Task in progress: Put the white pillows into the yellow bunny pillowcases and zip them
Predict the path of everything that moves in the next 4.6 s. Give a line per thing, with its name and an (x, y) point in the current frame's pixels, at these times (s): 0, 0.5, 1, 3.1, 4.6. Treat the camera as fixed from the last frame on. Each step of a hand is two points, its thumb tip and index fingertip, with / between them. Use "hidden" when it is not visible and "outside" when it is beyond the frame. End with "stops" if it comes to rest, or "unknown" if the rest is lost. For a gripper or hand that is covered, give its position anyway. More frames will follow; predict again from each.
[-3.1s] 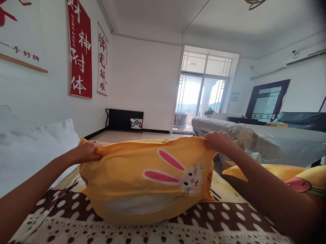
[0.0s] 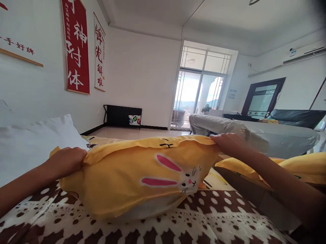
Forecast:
yellow bunny pillowcase with white pillow inside: (143, 176) (129, 165) (151, 177) (142, 199) (138, 190)
right hand: (218, 141)/(215, 140) (238, 116)/(241, 115) (244, 120)/(245, 114) (202, 183)/(201, 184) (170, 150)/(178, 153)

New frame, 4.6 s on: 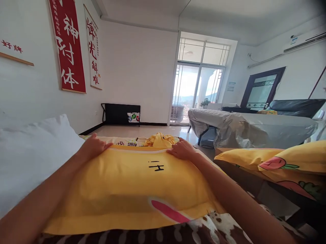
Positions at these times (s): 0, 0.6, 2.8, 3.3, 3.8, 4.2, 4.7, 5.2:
yellow bunny pillowcase with white pillow inside: (138, 186) (135, 165) (124, 161) (119, 170) (111, 184) (108, 186) (107, 188) (111, 190)
left hand: (112, 141)/(100, 149) (98, 179)/(102, 180) unknown
right hand: (168, 146)/(177, 148) (166, 183)/(169, 186) (202, 111)/(203, 117) (143, 147)/(140, 144) (93, 148)/(93, 152) (98, 149)/(102, 148) (71, 133)/(85, 141) (64, 144)/(73, 138)

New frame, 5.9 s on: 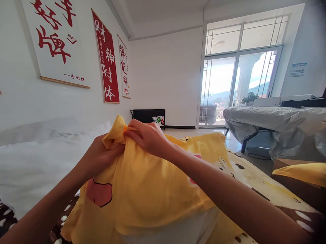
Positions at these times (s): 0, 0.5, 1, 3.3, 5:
yellow bunny pillowcase with white pillow inside: (150, 190) (147, 190) (146, 192) (186, 173) (162, 172)
left hand: (126, 147)/(122, 148) (120, 142)/(115, 146) (122, 150)/(115, 156) (115, 127)/(109, 132) unknown
right hand: (125, 132)/(130, 136) (130, 136)/(138, 138) (128, 138)/(131, 139) unknown

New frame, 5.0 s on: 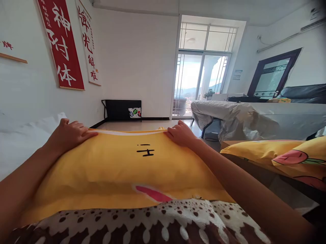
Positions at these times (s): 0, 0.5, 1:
yellow bunny pillowcase with white pillow inside: (130, 169) (135, 183) (129, 159)
right hand: (165, 133)/(171, 136) (155, 160)/(160, 162) unknown

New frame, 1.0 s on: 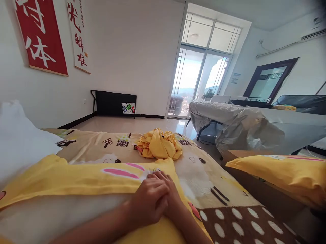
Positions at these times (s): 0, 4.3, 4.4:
left hand: (169, 193)/(169, 200) (169, 195)/(171, 198) (169, 201)/(180, 190)

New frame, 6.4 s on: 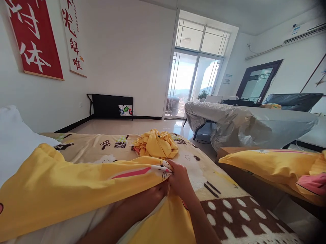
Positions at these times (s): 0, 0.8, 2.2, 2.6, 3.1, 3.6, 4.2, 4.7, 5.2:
yellow bunny pillowcase with white pillow inside: (97, 195) (101, 192) (91, 199) (89, 201) (90, 201) (89, 201) (91, 201) (92, 201) (95, 199)
right hand: (171, 175)/(162, 170) (171, 174)/(162, 167) (163, 176)/(161, 177) (162, 176)/(160, 177) (155, 177)/(156, 179) (156, 177)/(156, 174) (165, 168)/(165, 172) (158, 185)/(156, 183) (163, 179)/(163, 179)

